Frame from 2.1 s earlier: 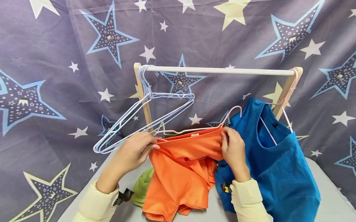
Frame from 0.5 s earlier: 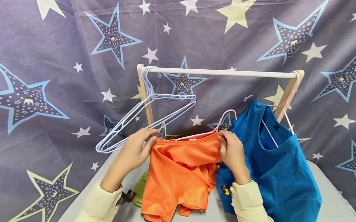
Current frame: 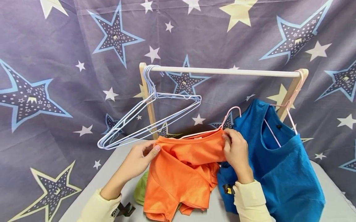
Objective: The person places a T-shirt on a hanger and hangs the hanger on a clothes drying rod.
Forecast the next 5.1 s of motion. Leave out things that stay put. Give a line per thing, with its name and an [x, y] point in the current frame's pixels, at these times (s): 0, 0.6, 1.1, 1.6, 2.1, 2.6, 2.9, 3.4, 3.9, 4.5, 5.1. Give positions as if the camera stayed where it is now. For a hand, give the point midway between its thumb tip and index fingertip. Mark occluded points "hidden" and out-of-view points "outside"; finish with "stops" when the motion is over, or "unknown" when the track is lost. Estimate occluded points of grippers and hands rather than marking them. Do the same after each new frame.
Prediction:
pink wire hanger: [221, 128] [223, 127] [223, 127] [220, 127] [218, 127] [214, 127] [212, 128] [204, 130] [200, 127] [192, 125] [185, 121]
left hand: [157, 145] [153, 145] [148, 141] [158, 144] [160, 140] [163, 140] [165, 140] [166, 140] [161, 138] [157, 136] [150, 133]
right hand: [219, 133] [221, 132] [221, 132] [218, 132] [217, 133] [213, 133] [211, 133] [204, 134] [205, 133] [213, 131] [219, 133]

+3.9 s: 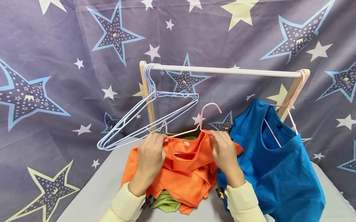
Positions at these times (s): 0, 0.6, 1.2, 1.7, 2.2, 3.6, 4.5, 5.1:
pink wire hanger: [200, 127] [192, 124] [185, 121] [182, 118] [186, 120] [192, 123] [201, 117] [200, 116]
left hand: [160, 137] [156, 135] [150, 132] [148, 131] [151, 133] [156, 134] [143, 135] [148, 134]
right hand: [205, 133] [213, 131] [219, 132] [228, 132] [223, 131] [216, 137] [226, 132] [226, 132]

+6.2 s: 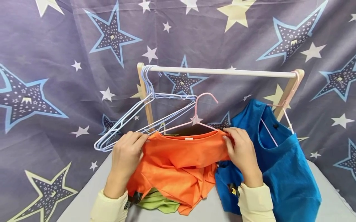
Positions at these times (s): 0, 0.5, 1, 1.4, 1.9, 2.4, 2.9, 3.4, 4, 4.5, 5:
orange T-shirt: [177, 168] [178, 170] [180, 171] [180, 172] [180, 173] [181, 173] [181, 173] [177, 174] [176, 172] [183, 168] [190, 171]
pink wire hanger: [196, 120] [199, 122] [200, 126] [199, 127] [198, 129] [198, 131] [199, 131] [198, 131] [196, 127] [205, 115] [218, 106]
left hand: [140, 137] [144, 138] [148, 140] [154, 143] [153, 146] [153, 152] [153, 150] [152, 150] [153, 151] [157, 148] [137, 134]
right hand: [219, 133] [212, 132] [208, 133] [208, 134] [208, 134] [207, 134] [195, 139] [186, 135] [186, 128] [195, 119] [208, 109]

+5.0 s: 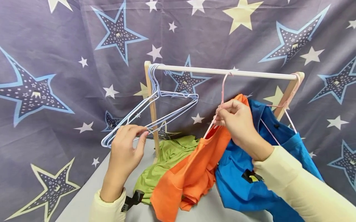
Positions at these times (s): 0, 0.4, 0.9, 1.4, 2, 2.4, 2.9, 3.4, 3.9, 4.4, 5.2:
orange T-shirt: [194, 168] [214, 164] [236, 158] [245, 159] [249, 163] [251, 164] [250, 165] [250, 164] stops
pink wire hanger: [222, 105] [241, 93] [261, 86] [274, 88] [276, 97] [279, 104] [281, 107] [278, 108] [271, 108] stops
light blue wire hanger: [159, 107] [159, 107] [159, 106] [158, 106] [159, 106] [159, 106] [161, 106] [169, 107] [174, 107] [178, 107] [179, 106]
left hand: [143, 130] [128, 123] [125, 122] [122, 123] [121, 123] [120, 122] [122, 122] [134, 125] [145, 129] [151, 131] [157, 136]
right hand: [212, 108] [233, 97] [251, 88] [265, 91] [272, 101] [275, 107] [275, 112] [273, 114] [275, 113] [253, 114] [215, 124]

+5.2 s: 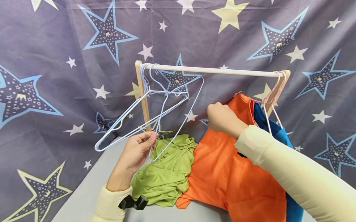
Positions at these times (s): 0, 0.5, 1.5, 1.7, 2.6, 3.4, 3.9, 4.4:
light blue wire hanger: [173, 105] [173, 103] [170, 115] [170, 118] [163, 116] [162, 118] [161, 123] [159, 122]
left hand: [153, 135] [156, 135] [140, 138] [135, 137] [128, 136] [125, 137] [122, 139] [121, 139]
right hand: [208, 121] [197, 125] [184, 148] [179, 151] [176, 154] [199, 157] [184, 147] [173, 150]

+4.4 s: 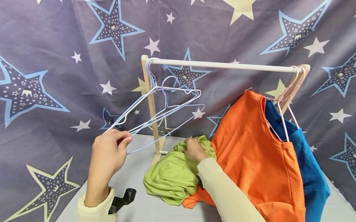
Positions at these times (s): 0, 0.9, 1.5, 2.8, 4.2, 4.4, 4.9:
light blue wire hanger: [167, 120] [169, 122] [170, 123] [171, 123] [171, 125] stops
green T-shirt: [176, 172] [181, 172] [181, 173] [181, 173] [184, 167] stops
right hand: [180, 147] [205, 148] [208, 151] [202, 144] [206, 120] [206, 119] [207, 116]

